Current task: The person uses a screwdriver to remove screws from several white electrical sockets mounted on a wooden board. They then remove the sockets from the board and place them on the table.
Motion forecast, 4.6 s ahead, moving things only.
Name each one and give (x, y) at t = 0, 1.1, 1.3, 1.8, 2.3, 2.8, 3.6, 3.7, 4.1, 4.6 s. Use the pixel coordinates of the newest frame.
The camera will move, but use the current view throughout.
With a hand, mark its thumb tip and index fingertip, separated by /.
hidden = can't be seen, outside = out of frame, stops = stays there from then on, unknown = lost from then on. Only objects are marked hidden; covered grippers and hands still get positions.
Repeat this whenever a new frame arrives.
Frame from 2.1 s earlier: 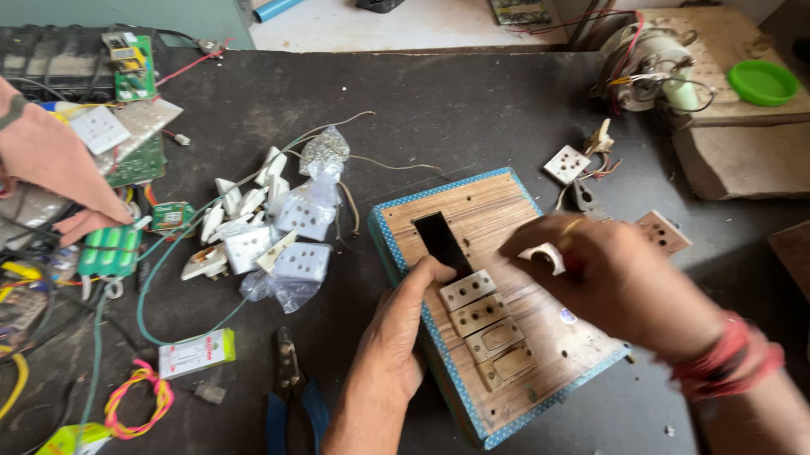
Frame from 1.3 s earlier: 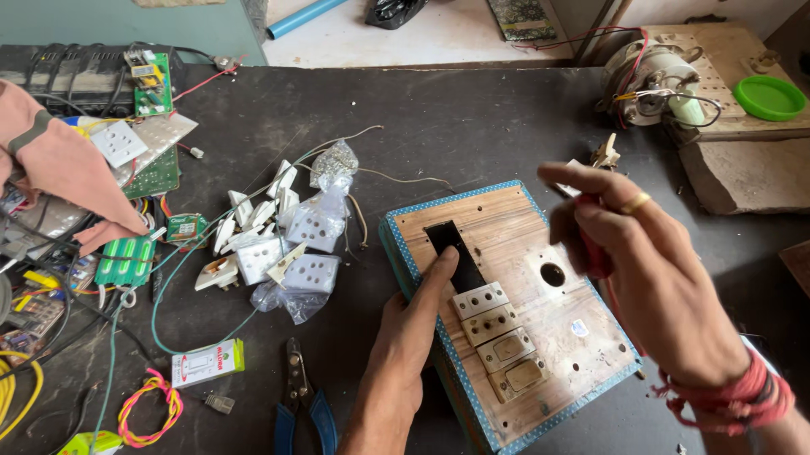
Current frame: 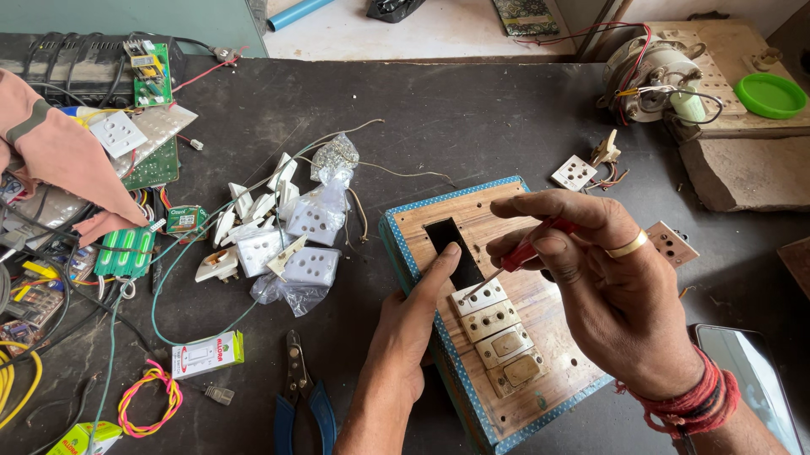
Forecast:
left hand: (452, 257)/(437, 275) (452, 258)/(442, 274) (452, 255)/(442, 274) (449, 257)/(444, 274) (452, 254)/(441, 274) (453, 254)/(446, 271) (452, 254)/(447, 271) (454, 254)/(446, 270) (450, 259)/(449, 261) (454, 257)/(448, 255)
right hand: (547, 249)/(528, 206) (544, 254)/(528, 191) (547, 238)/(538, 192) (540, 251)/(524, 215) (552, 245)/(533, 200) (543, 237)/(527, 196) (550, 238)/(530, 191) (545, 238)/(534, 209) (546, 225)/(533, 189) (548, 230)/(540, 197)

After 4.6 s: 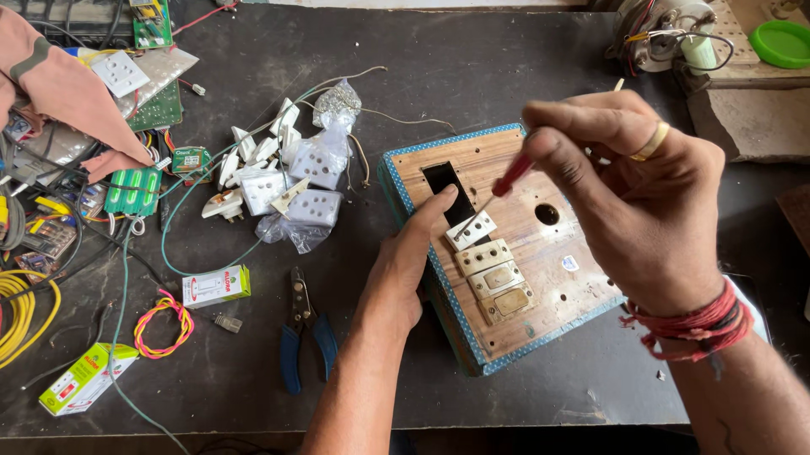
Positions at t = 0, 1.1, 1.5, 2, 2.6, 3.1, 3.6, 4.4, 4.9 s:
red-handled screwdriver: (504, 186) (499, 179) (499, 186) (500, 193) (500, 200) (489, 205) hidden hidden hidden
left hand: (451, 196)/(446, 202) (450, 196)/(445, 205) (449, 197)/(442, 208) (446, 199)/(442, 206) (433, 185)/(425, 206) (436, 188)/(434, 208) (436, 188)/(422, 216) stops
right hand: (539, 150)/(533, 117) (550, 155)/(536, 113) (533, 158)/(522, 123) (507, 185)/(505, 167) (471, 259)/(447, 215) (467, 252)/(455, 233) (463, 249)/(455, 231) (458, 251)/(451, 231) (542, 211)/(520, 197)

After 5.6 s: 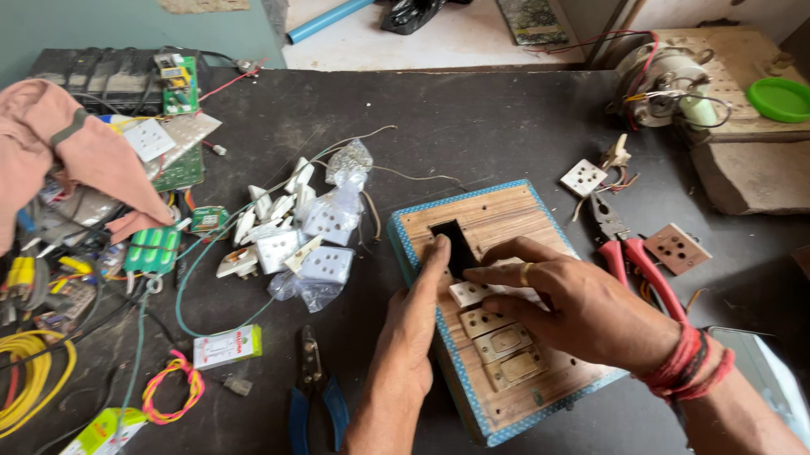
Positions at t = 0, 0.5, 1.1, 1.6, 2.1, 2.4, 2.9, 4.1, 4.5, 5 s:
wooden switchboard box with blue edging: (506, 306) (513, 306) (509, 309) (498, 308) (500, 308) (500, 304) (542, 322) (488, 291) stops
red-handled screwdriver: hidden (696, 250) (579, 222) (546, 250) (546, 253) (539, 264) (562, 262) (529, 249) stops
white rectangular socket: (472, 292) (645, 248) hidden hidden hidden hidden hidden hidden hidden hidden
left hand: (443, 245)/(433, 258) (447, 246)/(456, 257) (448, 278)/(459, 283) (439, 276)/(454, 283) (442, 276)/(456, 284) (444, 275)/(458, 283) (472, 287)/(487, 292) (433, 270)/(448, 282) (434, 265)/(449, 276) (437, 266)/(459, 274)
right hand: (496, 311)/(466, 279) (636, 258)/(638, 235) (586, 211)/(572, 177) (528, 266)/(549, 218) (535, 265)/(540, 219) (544, 276)/(529, 219) (568, 255)/(554, 200) (560, 235)/(549, 193) (570, 236)/(561, 198) (568, 224)/(555, 197)

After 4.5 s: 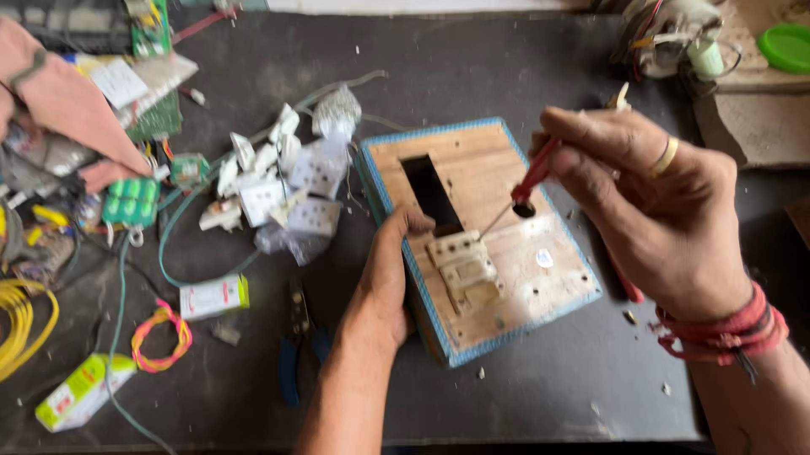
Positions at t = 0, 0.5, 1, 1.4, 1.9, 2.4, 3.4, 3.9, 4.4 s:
right hand: (561, 179)/(554, 137) (560, 165)/(548, 135) (567, 166)/(559, 133) (577, 170)/(563, 135) (574, 169)/(561, 136) (565, 166)/(551, 133) (575, 158)/(565, 138) (585, 164)/(572, 126) (591, 156)/(572, 114)

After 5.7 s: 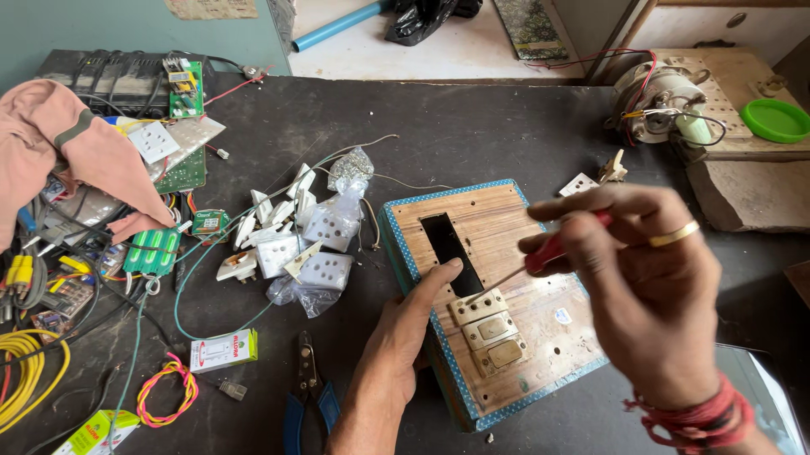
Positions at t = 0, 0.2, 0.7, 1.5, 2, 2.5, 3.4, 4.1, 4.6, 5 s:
red-handled screwdriver: (535, 262) (514, 272) (525, 268) (509, 273) (507, 270) (511, 275) (503, 269) (510, 270) (504, 272) (513, 267)
right hand: (582, 226)/(580, 203) (533, 258)/(539, 230) (539, 250)/(550, 216) (517, 270)/(525, 221) (518, 266)/(534, 201) (509, 270)/(529, 218) (510, 276)/(513, 213) (499, 277)/(521, 216) (509, 278)/(514, 220) (524, 269)/(527, 216)

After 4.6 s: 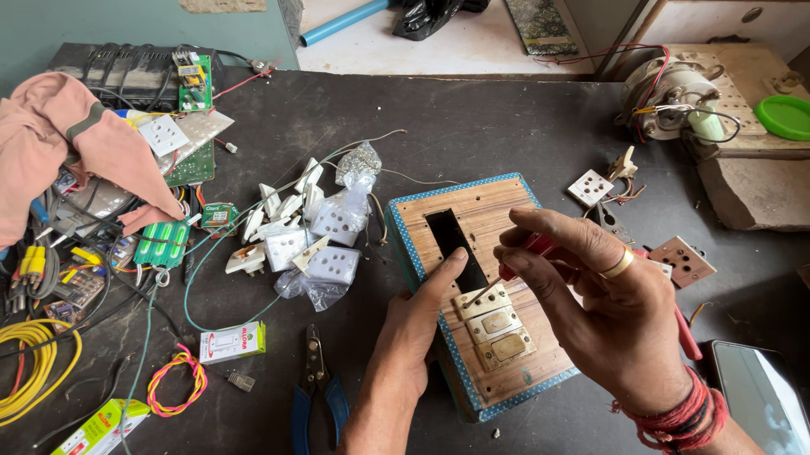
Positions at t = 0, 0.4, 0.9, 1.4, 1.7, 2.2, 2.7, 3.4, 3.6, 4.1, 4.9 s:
red-handled screwdriver: (514, 267) (522, 262) (527, 262) (568, 248) (602, 240) (571, 266) (541, 291) (536, 292) (533, 290) (545, 288) (543, 289)
left hand: (461, 261)/(454, 269) (471, 267)/(461, 277) (472, 269)/(451, 283) (463, 258)/(451, 278) (465, 257)/(456, 273) (465, 259)/(451, 276) (466, 260)/(445, 275) (464, 260)/(443, 274) stops
right hand: (518, 273)/(524, 214) (534, 264)/(538, 210) (549, 255)/(551, 206) (592, 227)/(583, 224) (613, 207)/(601, 203) (497, 296)/(509, 282) (505, 298)/(512, 286) (503, 297)/(515, 291) (500, 302)/(499, 283) (498, 298)/(513, 287) (501, 299)/(498, 284)

